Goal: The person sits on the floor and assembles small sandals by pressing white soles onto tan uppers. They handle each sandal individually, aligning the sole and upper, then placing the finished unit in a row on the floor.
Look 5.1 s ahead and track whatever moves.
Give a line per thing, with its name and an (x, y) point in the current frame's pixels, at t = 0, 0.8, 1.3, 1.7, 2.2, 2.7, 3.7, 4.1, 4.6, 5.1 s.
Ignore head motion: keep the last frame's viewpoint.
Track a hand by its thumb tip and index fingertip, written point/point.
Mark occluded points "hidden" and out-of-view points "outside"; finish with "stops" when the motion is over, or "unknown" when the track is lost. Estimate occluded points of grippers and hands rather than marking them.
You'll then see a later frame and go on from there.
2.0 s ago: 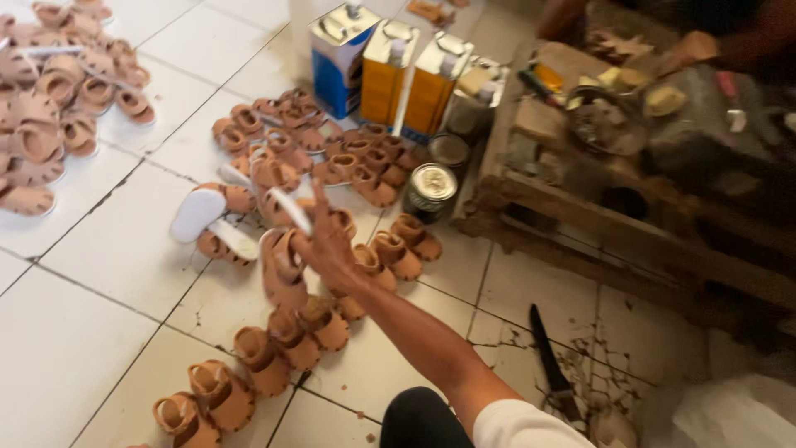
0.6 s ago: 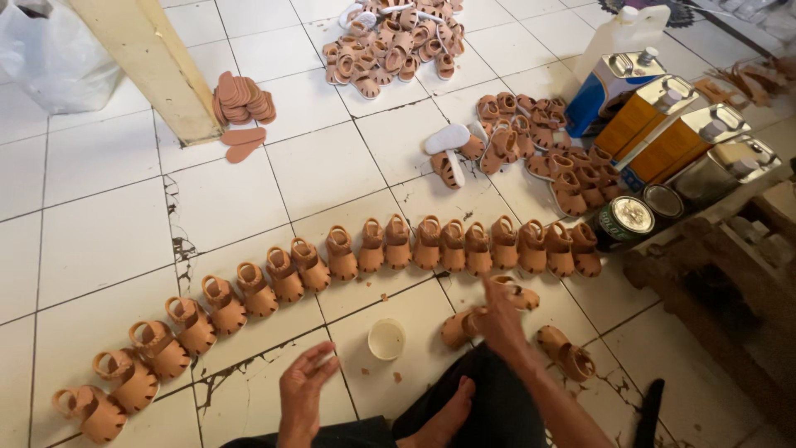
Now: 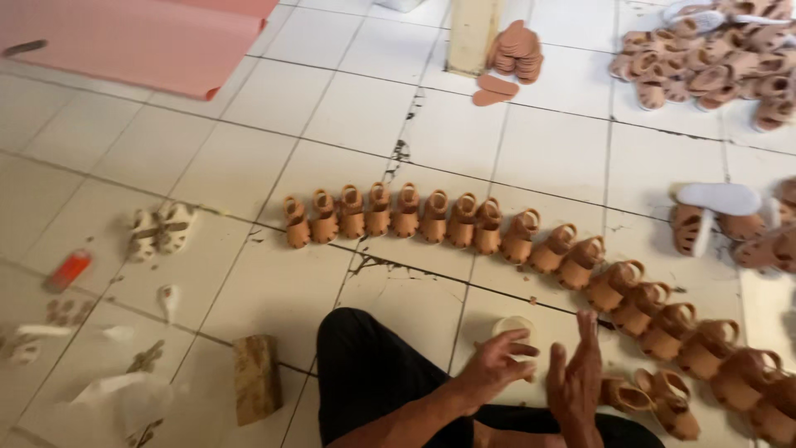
tan sandal with white sole: (626, 397) (614, 392) (569, 342) (538, 352) (533, 359) (563, 408) (483, 414) (492, 401) (493, 405) (464, 376)
left hand: (525, 357)/(518, 325) (525, 369)/(524, 377) (512, 324)/(533, 329) (540, 362)/(521, 312) (526, 393)/(530, 331) (560, 442)/(593, 389) (490, 415)/(488, 382) (487, 411)/(490, 382) (489, 412)/(491, 383) (464, 383)/(463, 355)
right hand: (557, 343)/(586, 315) (621, 381)/(665, 355) (591, 359)/(635, 314) (552, 363)/(590, 320) (535, 369)/(557, 333) (590, 414)/(622, 397) (537, 388)/(548, 364) (668, 409)/(702, 405) (671, 431)/(691, 422) (505, 346)/(523, 345)

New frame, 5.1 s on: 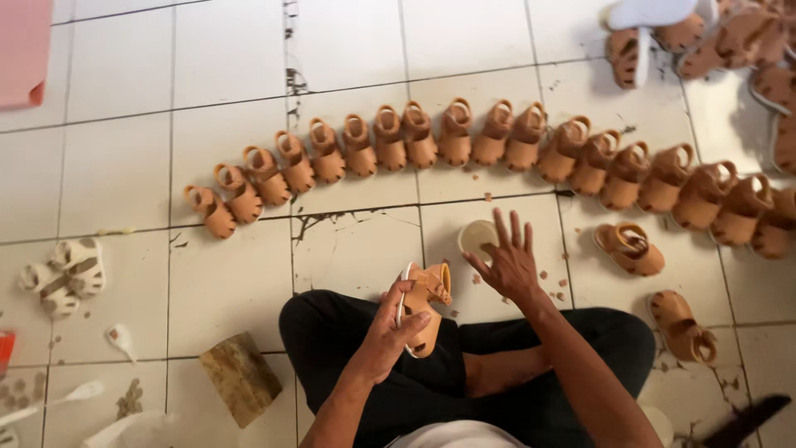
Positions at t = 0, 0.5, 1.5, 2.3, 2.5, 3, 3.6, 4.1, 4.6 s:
tan sandal with white sole: (423, 309) (446, 322) (444, 341) (444, 333) (443, 342) (445, 343) (448, 333) (441, 352) (429, 309)
left hand: (424, 316)/(418, 286) (452, 339)/(453, 293) (444, 366)/(449, 315) (444, 351)/(449, 303) (442, 360)/(451, 307) (448, 367)/(456, 313) (450, 331)/(438, 281) (404, 310)/(438, 306) (432, 350)/(396, 279)
right hand: (462, 255)/(480, 246) (500, 317)/(479, 301) (506, 266)/(495, 246) (501, 368)/(471, 312) (487, 368)/(464, 309) (491, 375)/(465, 322) (469, 331)/(493, 287) (473, 314)/(467, 270) (449, 303)/(460, 271)

